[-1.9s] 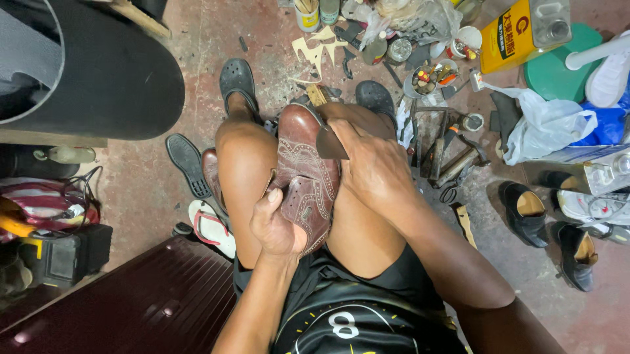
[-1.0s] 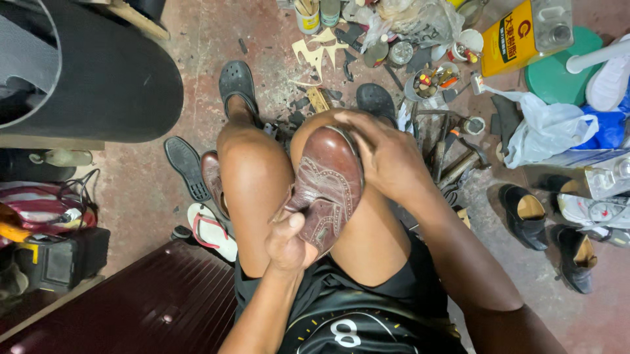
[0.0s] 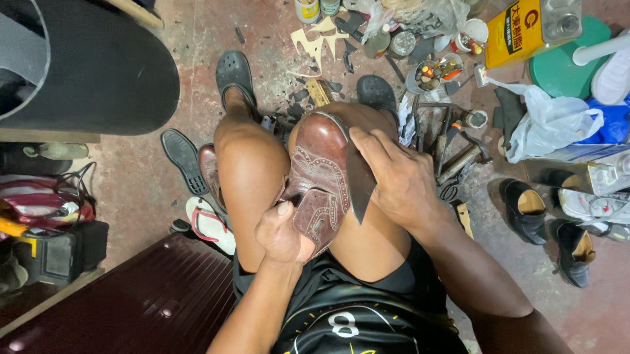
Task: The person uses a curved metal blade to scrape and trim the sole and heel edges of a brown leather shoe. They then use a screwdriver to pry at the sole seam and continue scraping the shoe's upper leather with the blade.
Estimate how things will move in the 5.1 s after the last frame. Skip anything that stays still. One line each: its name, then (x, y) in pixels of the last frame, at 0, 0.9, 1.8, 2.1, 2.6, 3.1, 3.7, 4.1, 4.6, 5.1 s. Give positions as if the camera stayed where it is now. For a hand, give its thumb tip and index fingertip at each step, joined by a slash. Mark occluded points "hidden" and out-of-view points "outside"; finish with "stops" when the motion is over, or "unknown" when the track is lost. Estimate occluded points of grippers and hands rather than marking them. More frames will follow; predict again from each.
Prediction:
brown leather brogue shoe: (318, 183) (320, 183) (318, 183) (317, 182) (321, 186) (321, 185) (321, 184) (321, 186) (319, 186) (332, 186)
curved metal blade: (359, 182) (359, 173) (358, 175) (355, 166) (360, 173) (362, 185) (358, 156) (361, 172) (359, 156) (380, 173)
left hand: (284, 205)/(314, 161) (297, 216)/(315, 165) (295, 213)/(313, 161) (292, 211)/(309, 159) (295, 214)/(312, 162) (297, 217)/(315, 166) (297, 215)/(314, 165) (299, 217)/(315, 165) (300, 214)/(316, 165) (311, 223)/(326, 167)
right hand: (362, 169)/(355, 129) (372, 163)/(352, 122) (362, 162)/(350, 123) (354, 161)/(346, 129) (364, 164)/(351, 127) (363, 172)/(356, 129) (366, 160)/(351, 119) (355, 165)/(354, 123) (370, 158)/(352, 118) (374, 164)/(372, 137)

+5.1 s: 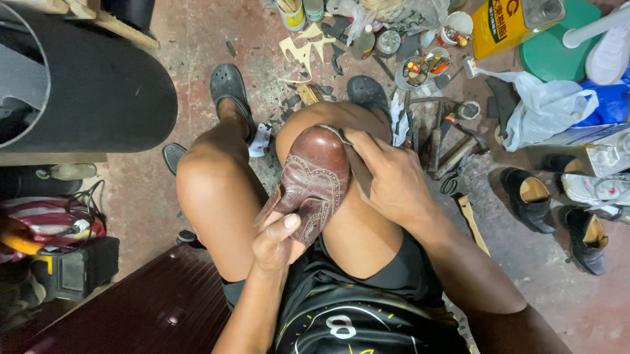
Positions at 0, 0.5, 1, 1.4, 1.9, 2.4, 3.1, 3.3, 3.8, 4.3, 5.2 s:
brown leather brogue shoe: (313, 185) (310, 186) (314, 188) (307, 180) (307, 179) (308, 181) (311, 182) (312, 182) (308, 186) (305, 187) (304, 199)
curved metal blade: (359, 169) (354, 168) (370, 160) (355, 180) (355, 171) (358, 178) (365, 183) (367, 174) (380, 170) (374, 180) (391, 160)
left hand: (293, 222)/(309, 167) (298, 224)/(305, 169) (295, 230)/(308, 172) (280, 209)/(301, 164) (294, 216)/(305, 163) (297, 220)/(305, 167) (307, 228)/(308, 175) (308, 229)/(310, 176) (317, 240)/(316, 180) (316, 234)/(312, 185) (322, 233)/(314, 216)
right hand: (353, 160)/(348, 134) (348, 166)/(342, 137) (360, 163)/(350, 146) (352, 159)/(348, 124) (346, 154)/(340, 123) (352, 163)/(345, 134) (356, 166)/(346, 137) (356, 160)/(346, 136) (366, 169)/(360, 149) (363, 166)/(355, 138) (370, 156)/(360, 139)

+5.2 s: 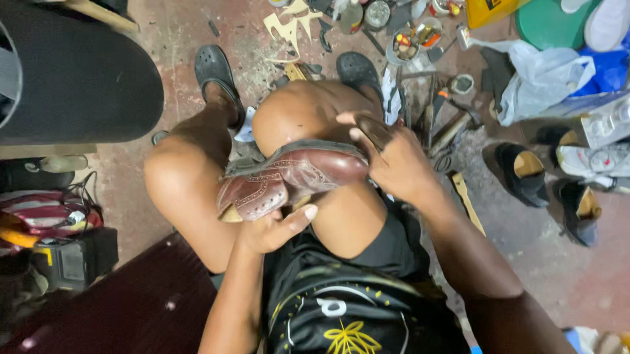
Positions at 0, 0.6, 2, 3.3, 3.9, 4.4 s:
brown leather brogue shoe: (290, 180) (293, 163) (292, 171) (279, 197) (198, 187) (193, 156)
curved metal blade: (372, 134) (366, 184) (378, 149) (416, 145) (398, 138) (315, 39)
left hand: (309, 213)/(301, 197) (290, 183)/(294, 157) (310, 195)/(311, 172) (318, 225)/(335, 191) (276, 194)/(266, 159) (275, 187)/(258, 146)
right hand: (350, 130)/(339, 113) (359, 159)/(352, 119) (365, 150)/(353, 113) (381, 152)/(352, 146) (346, 155)/(321, 112) (270, 83)/(260, 65)

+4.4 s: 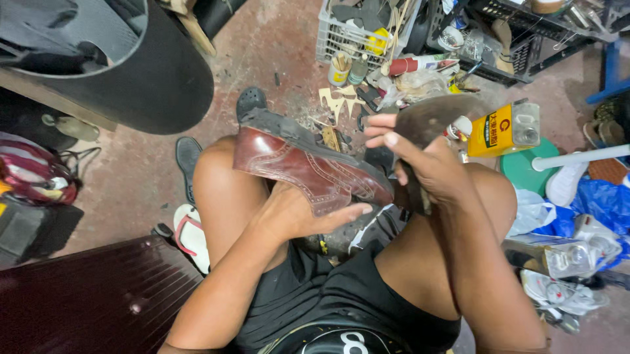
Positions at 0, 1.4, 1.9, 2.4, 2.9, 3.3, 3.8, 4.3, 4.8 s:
brown leather brogue shoe: (307, 165) (254, 182) (293, 91) (287, 88) (284, 106) (279, 111) (285, 112) (276, 107) (275, 113)
curved metal blade: (431, 123) (383, 125) (387, 132) (385, 136) (454, 100) (396, 73) (351, 88) (350, 80) (347, 83)
left hand: (366, 211)/(362, 177) (183, 170)/(201, 160) (240, 113)/(294, 85) (263, 113)/(284, 101) (266, 109)/(275, 98) (257, 105)/(272, 107) (259, 101)/(282, 95) (260, 102)/(284, 89) (252, 104)/(281, 92)
right hand: (388, 137)/(373, 123) (370, 122)/(338, 117) (362, 132)/(349, 136) (364, 132)/(345, 137) (432, 28)/(403, 20) (356, 99)/(350, 86) (310, 110)/(310, 95) (314, 90)/(308, 90) (315, 95)/(302, 94)

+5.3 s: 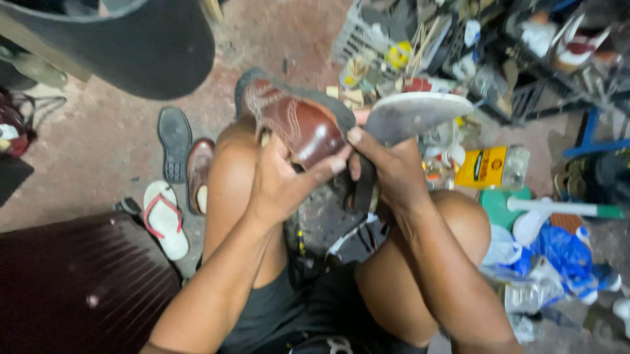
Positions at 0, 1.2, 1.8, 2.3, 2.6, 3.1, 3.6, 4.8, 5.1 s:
brown leather brogue shoe: (295, 120) (298, 161) (294, 136) (291, 133) (295, 122) (311, 134) (309, 136) (260, 143) (237, 148)
curved metal blade: (406, 118) (343, 164) (320, 191) (338, 163) (356, 153) (384, 143) (388, 147) (364, 213) (370, 198)
left hand: (342, 160)/(335, 128) (282, 125)/(302, 122) (288, 113)/(291, 107) (255, 95)/(261, 84) (266, 107)/(265, 87) (331, 171)/(327, 157) (356, 172)/(355, 161) (236, 140)/(267, 110) (188, 154)/(243, 117)
right hand: (352, 129)/(345, 117) (330, 178)/(339, 164) (302, 209)/(308, 202) (350, 161)/(317, 154) (359, 157)/(336, 159) (390, 152)/(360, 159) (395, 165)/(363, 165) (332, 209)/(326, 202) (341, 202)/(332, 186)

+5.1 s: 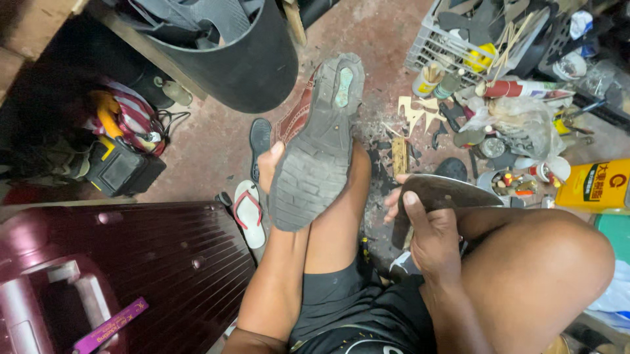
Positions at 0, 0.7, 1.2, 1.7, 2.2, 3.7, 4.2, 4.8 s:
brown leather brogue shoe: (313, 143) (359, 149) (344, 148) (348, 135) (409, 205) (392, 185) (376, 179) (374, 187)
curved metal blade: (438, 195) (446, 189) (447, 190) (447, 199) (562, 201) (427, 204) (408, 196) (403, 172)
left hand: (275, 146)/(320, 117) (375, 187)/(372, 142) (307, 149)/(347, 121) (381, 188)/(362, 145) (423, 256)/(433, 232) (389, 240)/(382, 176) (392, 236)/(397, 184) (382, 236)/(380, 188)
right hand: (407, 196)/(399, 182) (437, 194)/(414, 180) (422, 196)/(412, 182) (426, 217)/(413, 180) (534, 214)/(515, 176) (432, 211)/(434, 175) (420, 208)/(416, 165) (408, 192)/(413, 160)

